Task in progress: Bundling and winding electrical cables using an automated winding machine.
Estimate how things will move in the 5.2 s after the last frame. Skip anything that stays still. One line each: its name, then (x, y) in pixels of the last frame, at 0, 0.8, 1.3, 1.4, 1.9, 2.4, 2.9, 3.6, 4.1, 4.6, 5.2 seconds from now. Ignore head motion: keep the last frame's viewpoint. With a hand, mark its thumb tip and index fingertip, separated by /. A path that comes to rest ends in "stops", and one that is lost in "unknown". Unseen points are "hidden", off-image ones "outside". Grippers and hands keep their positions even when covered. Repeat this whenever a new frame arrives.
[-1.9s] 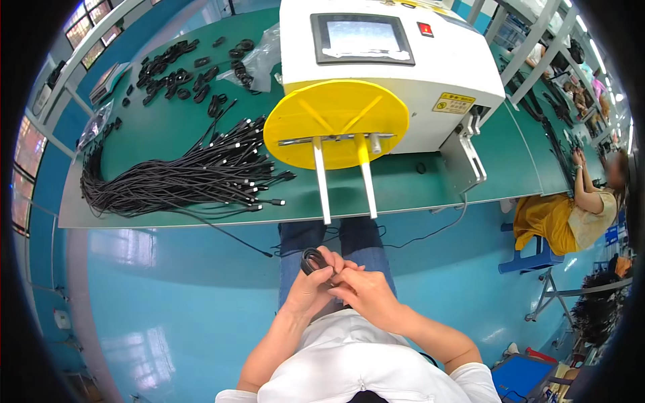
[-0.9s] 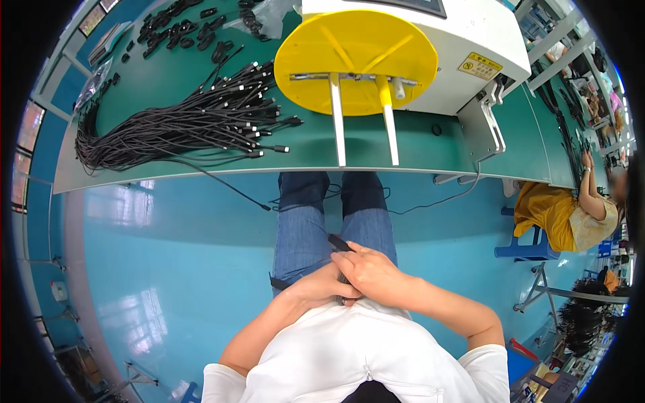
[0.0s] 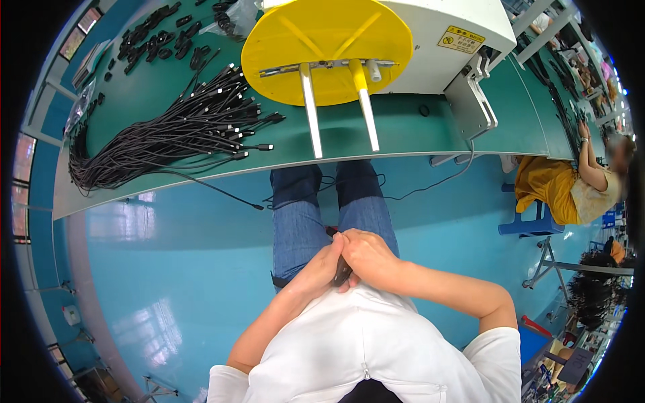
coiled black cable: (342, 270) (349, 271) (346, 270) (345, 255) (350, 222) (362, 168) (366, 167) (365, 188) (349, 190) (360, 195) (371, 194)
small black elastic band: (424, 110) (424, 110) (424, 110) (424, 110) (424, 110) (408, 128) (385, 154) (381, 176) (339, 185) (355, 192) (372, 193)
left hand: (339, 232)/(363, 253) (352, 268)/(357, 274) (334, 276)/(342, 263) (346, 268)/(355, 230) (366, 239)/(364, 215) (373, 178)/(385, 174) (387, 178)/(392, 166) (366, 215)/(370, 186) (344, 197)/(338, 185) (356, 230)/(365, 175) (372, 229)/(355, 183)
right hand: (343, 269)/(341, 246) (357, 262)/(345, 245) (353, 259)/(347, 249) (350, 250)/(345, 238) (356, 222)/(351, 202) (425, 116)/(430, 113) (392, 161)/(387, 164) (403, 179)/(394, 181) (369, 197)/(368, 182) (373, 204)/(370, 176) (384, 210)/(389, 179)

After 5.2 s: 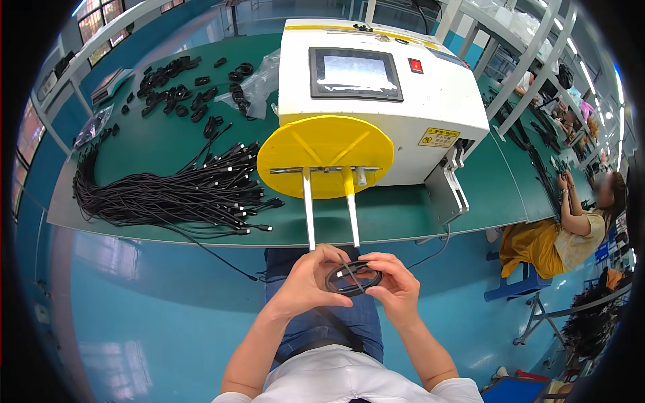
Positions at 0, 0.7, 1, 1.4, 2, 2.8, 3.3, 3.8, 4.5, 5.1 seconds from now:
coiled black cable: (353, 278) (358, 275) (350, 272) (351, 264) (352, 264) (332, 271) (243, 249) (194, 127) stops
black USB cable: hidden hidden hidden hidden hidden hidden hidden hidden (197, 165) (355, 231)
left hand: (352, 305)/(341, 268) (354, 291)/(352, 254) (346, 289)/(344, 264) (339, 282)/(345, 269) (334, 277)/(342, 264) (314, 283)/(316, 272) (239, 263)/(243, 256) (193, 136)/(189, 138) (198, 174)/(194, 172) (322, 246)/(350, 210)
right hand: (364, 290)/(368, 265) (355, 294)/(360, 254) (346, 284)/(349, 257) (355, 262)/(354, 245) (377, 247)/(361, 248) (354, 254)/(337, 255) (328, 243)/(321, 235) (331, 232)/(326, 226) (331, 233)/(325, 228) (339, 254)/(334, 246)

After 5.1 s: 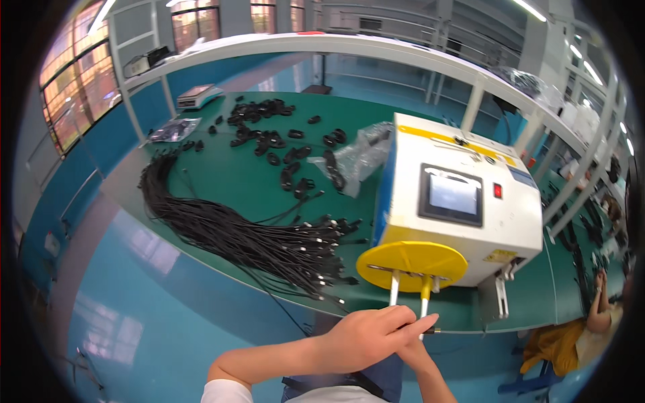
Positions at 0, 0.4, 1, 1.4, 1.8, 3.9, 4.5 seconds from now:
black USB cable: (427, 330) (455, 350) (395, 264) (389, 268) (394, 265) (376, 277) (383, 284)
left hand: (399, 335)/(429, 317) (427, 353)/(448, 342) (363, 259)/(367, 253) (347, 263)/(346, 262) (346, 259)/(344, 259) (328, 279)/(333, 276) (341, 295)/(350, 285)
right hand: (392, 334)/(390, 326) (472, 354)/(476, 346) (420, 289)/(425, 288) (422, 285)/(427, 285) (423, 283)/(428, 284) unknown

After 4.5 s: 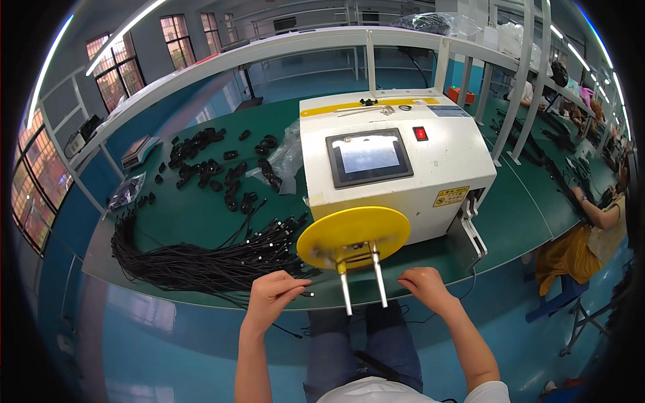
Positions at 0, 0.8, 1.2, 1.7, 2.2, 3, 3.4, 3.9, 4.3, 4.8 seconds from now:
black USB cable: (338, 266) (365, 270) (362, 279) stops
left hand: (301, 289)/(305, 277) (363, 299)/(374, 286) (370, 305)/(376, 295) (324, 303)/(310, 283) (348, 293)/(354, 282) (342, 299)/(338, 293) (346, 298)/(342, 295) (338, 310)/(349, 290) (332, 291)/(336, 280) (331, 295)/(328, 276)
right hand: (400, 282)/(403, 281) (400, 292)/(401, 289) (392, 294)/(390, 290) (381, 296)/(381, 293) (382, 297)/(383, 294) (383, 299)/(385, 293) (383, 300)/(385, 295) stops

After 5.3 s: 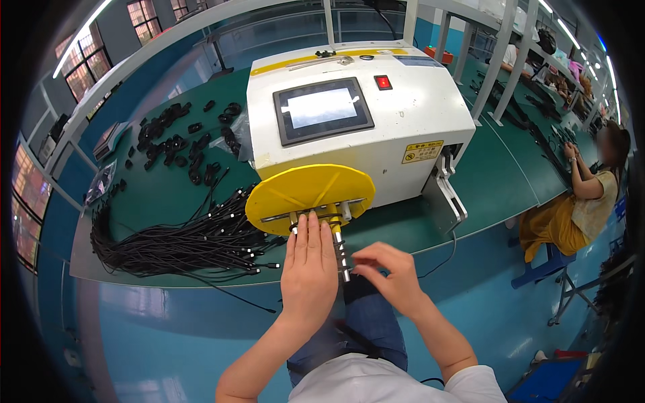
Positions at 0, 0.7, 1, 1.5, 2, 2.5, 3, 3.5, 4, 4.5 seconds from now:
black USB cable: (339, 252) (336, 240) (336, 238) (330, 243) (334, 242) (336, 246) (347, 289) (311, 320) (286, 320) (215, 276)
left hand: (328, 256)/(324, 227) (324, 243)/(314, 215) (323, 242)/(316, 213) (321, 259)/(320, 216) (326, 260)/(323, 213) (330, 258)/(327, 214) (340, 305)/(338, 274) (326, 330)/(328, 316) (308, 328)/(301, 315) (227, 270)/(217, 275)
right hand: (357, 270)/(357, 260) (346, 220)/(345, 213) (342, 223)/(339, 212) (330, 234)/(327, 222) (331, 231)/(329, 223) (336, 230)/(335, 226) (349, 283)/(346, 276) (327, 325)/(326, 320) (292, 325)/(296, 320) (221, 169)/(221, 164)

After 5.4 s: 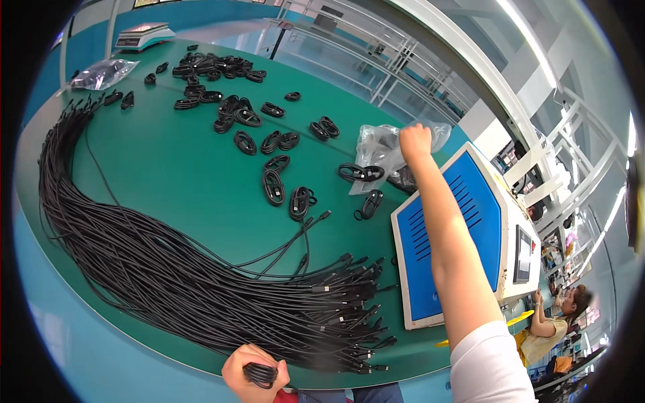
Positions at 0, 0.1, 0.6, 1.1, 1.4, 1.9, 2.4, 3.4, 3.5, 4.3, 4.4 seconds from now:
clear plastic bag: (393, 153) (393, 152) (371, 158) (377, 156) (377, 156) (377, 156) (377, 156) (364, 174) (369, 174) (376, 177) (375, 173)
coiled black cable: (370, 204) (370, 204) (370, 204) (356, 202) (340, 195) hidden hidden hidden hidden hidden hidden
coiled black cable: (360, 172) (360, 172) (360, 172) (360, 172) (360, 172) (310, 212) hidden hidden hidden hidden hidden
coiled black cable: hidden hidden (304, 182) (304, 182) (304, 182) (295, 170) hidden hidden hidden hidden hidden
left hand: (283, 358)/(262, 362) (283, 359)/(261, 362) (281, 357)/(261, 360) (279, 356)/(260, 359) (281, 356)/(262, 359) (283, 353)/(264, 357) (283, 354)/(263, 359) (294, 368)/(278, 373) (294, 369)/(278, 374) (289, 357)/(274, 362) (292, 357)/(277, 362)
right hand: (406, 140)/(407, 142) (409, 132)/(410, 133) (350, 169)/(341, 170) (342, 192)/(348, 179) (326, 197)/(323, 176) (293, 215)/(281, 173) (275, 137)/(282, 119) (359, 156)/(357, 156) (353, 165)/(351, 166) (385, 175)/(390, 174) (396, 168)/(402, 164)

